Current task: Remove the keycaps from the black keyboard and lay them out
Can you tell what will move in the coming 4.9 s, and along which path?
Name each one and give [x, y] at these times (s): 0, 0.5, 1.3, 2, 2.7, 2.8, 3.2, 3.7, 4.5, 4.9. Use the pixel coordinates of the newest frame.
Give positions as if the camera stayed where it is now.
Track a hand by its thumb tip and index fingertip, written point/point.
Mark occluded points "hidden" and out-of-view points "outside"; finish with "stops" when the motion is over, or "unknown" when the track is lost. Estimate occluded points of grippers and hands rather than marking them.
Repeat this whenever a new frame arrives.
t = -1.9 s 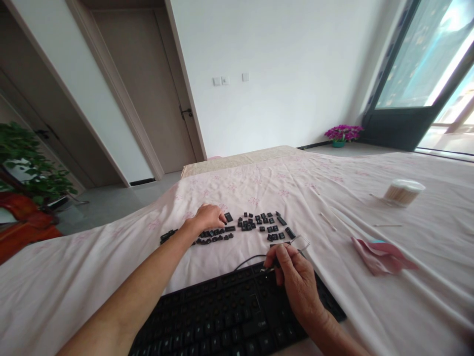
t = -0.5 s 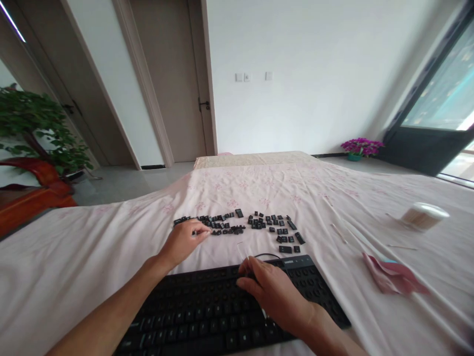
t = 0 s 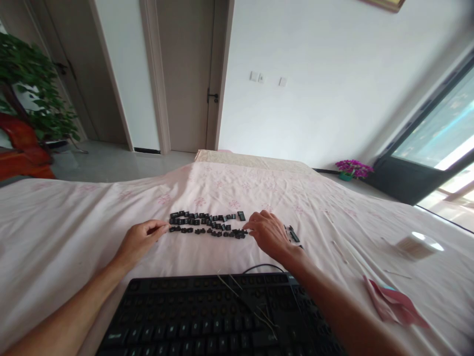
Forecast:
wire keycap puller: [248, 303] [248, 303] [248, 303] [248, 303] [248, 303] [248, 303] [248, 303] [248, 303] [247, 293] [242, 293]
left hand: [169, 226]/[170, 226] [171, 227]/[172, 227] [171, 227]/[172, 227] [171, 227]/[173, 227] [169, 226]/[172, 227] [169, 226]/[172, 227] [169, 226]/[173, 226] [168, 226]/[172, 227] [149, 262]/[159, 258] [130, 282]/[143, 276]
right hand: [251, 230]/[245, 230] [244, 226]/[242, 227] [237, 226]/[234, 230] [235, 219]/[232, 221] [213, 216]/[210, 214] [213, 216]/[210, 215] [214, 216]/[213, 215] [214, 209]/[211, 210] [251, 301]/[243, 279] [240, 290]/[235, 284]

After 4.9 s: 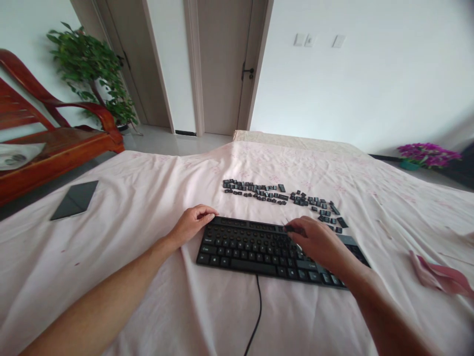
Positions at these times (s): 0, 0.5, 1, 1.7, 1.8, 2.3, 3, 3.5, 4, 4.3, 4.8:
wire keycap puller: [292, 234] [236, 217] [217, 226] [212, 241] [213, 242] [225, 238] [244, 214] [251, 213] [254, 216] [258, 217] [259, 217]
black keycap: hidden hidden hidden hidden hidden [212, 243] [210, 218] [206, 206] [209, 210] [213, 200] [231, 176]
left hand: [214, 215]/[219, 215] [211, 216]/[217, 217] [208, 236]/[213, 228] [213, 244]/[208, 240] [213, 245]/[209, 240] [214, 245]/[210, 240] [212, 221]/[212, 221] [205, 209]/[207, 205] [207, 210]/[212, 210] [211, 201]/[216, 198] [231, 175]/[231, 174]
right hand: [291, 232]/[285, 229] [228, 222]/[226, 219] [208, 230]/[206, 230] [206, 244]/[204, 245] [206, 245]/[205, 246] [214, 239]/[212, 241] [239, 210]/[237, 214] [244, 208]/[243, 215] [250, 210]/[247, 218] [254, 210]/[247, 216] [255, 209]/[245, 214]

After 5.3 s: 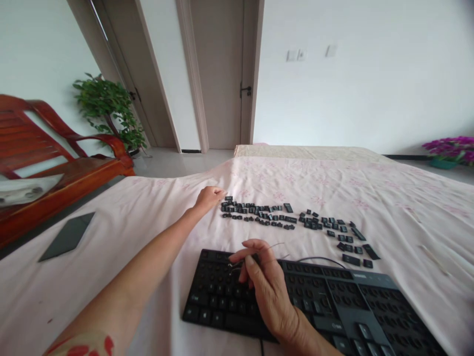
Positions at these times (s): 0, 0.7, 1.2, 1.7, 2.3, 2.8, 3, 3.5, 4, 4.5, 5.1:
wire keycap puller: [250, 257] [221, 267] [205, 283] [209, 286] [263, 260] [266, 253] [266, 253] [262, 260] [229, 275] [216, 287] [228, 282]
black keycap: hidden hidden hidden [201, 272] [230, 205] [237, 195] [237, 197] stops
right hand: [250, 255]/[244, 246] [216, 269]/[207, 266] [200, 286]/[194, 297] [207, 288]/[198, 298] [258, 256]/[248, 262] [261, 249]/[251, 255] [261, 249]/[251, 255] [257, 258]/[248, 258] [224, 275]/[215, 277] [213, 288]/[208, 300] [229, 283]/[217, 289]

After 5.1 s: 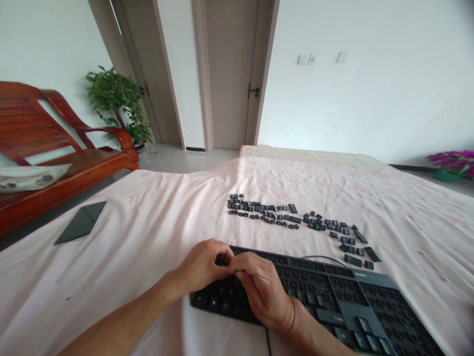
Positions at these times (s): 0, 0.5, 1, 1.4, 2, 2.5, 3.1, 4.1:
wire keycap puller: [241, 269] [285, 247] [278, 247] [278, 247] [271, 254] [245, 268] [245, 278] [291, 242]
black keycap: [222, 260] [246, 194] stops
left hand: [233, 270]/[233, 267] [245, 198]/[244, 197] [248, 197]/[247, 196] [247, 197]/[246, 195] [245, 228]/[248, 229] [236, 285]/[236, 279] [240, 285]/[239, 280] [253, 192]/[252, 192]
right hand: [242, 270]/[231, 274] [279, 241]/[268, 248] [274, 243]/[263, 251] [274, 242]/[263, 250] [267, 251]/[258, 250] [241, 268]/[234, 278] [243, 279]/[237, 289] [288, 235]/[275, 240]

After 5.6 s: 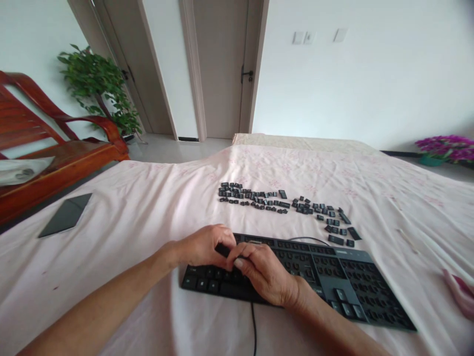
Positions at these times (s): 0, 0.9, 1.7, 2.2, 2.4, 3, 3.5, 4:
wire keycap puller: [241, 255] [251, 261] [273, 227] [272, 230] [271, 228] [243, 254] [253, 259] [280, 227]
black keycap: hidden [229, 246] [246, 183] [244, 186] stops
black keycap: hidden hidden hidden hidden hidden hidden [234, 257] [247, 205]
left hand: [236, 267]/[235, 263] [240, 256]/[240, 256] [248, 182]/[247, 182] [246, 183]/[246, 182] [247, 180]/[245, 180] [239, 266]/[238, 262] [251, 271]/[242, 266] [248, 209]/[251, 206]
right hand: [238, 258]/[229, 267] [249, 259]/[239, 262] [269, 221]/[257, 228] [268, 223]/[257, 228] [267, 224]/[258, 227] [240, 257]/[234, 271] [253, 259]/[247, 272] [278, 226]/[263, 230]

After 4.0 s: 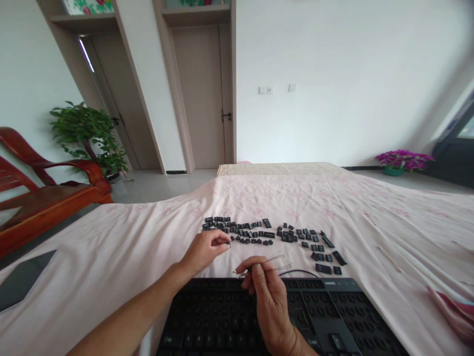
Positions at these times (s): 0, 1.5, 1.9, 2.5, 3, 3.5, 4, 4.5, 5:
wire keycap puller: [258, 266] [250, 272] [237, 305] [231, 323] [243, 313] [270, 277] [268, 273] [264, 277] [264, 276]
black keycap: [228, 242] [233, 220] [233, 220] [233, 220] [233, 220] [233, 220] hidden hidden hidden
black keycap: hidden hidden hidden hidden [224, 315] [236, 270] [235, 205] [238, 211] [237, 215]
left hand: [229, 248]/[232, 243] [235, 256]/[236, 259] [230, 326]/[228, 319] [232, 318]/[229, 322] [238, 338]/[232, 325] [240, 277]/[245, 270] [238, 208]/[239, 206] [239, 211]/[238, 212] [236, 215]/[236, 215]
right hand: [255, 265]/[242, 271] [247, 264]/[238, 276] [232, 310]/[223, 329] [228, 326]/[228, 344] [240, 311]/[235, 330] [272, 269]/[258, 282] [268, 264]/[254, 278] [264, 263]/[251, 278] [263, 261]/[251, 278]

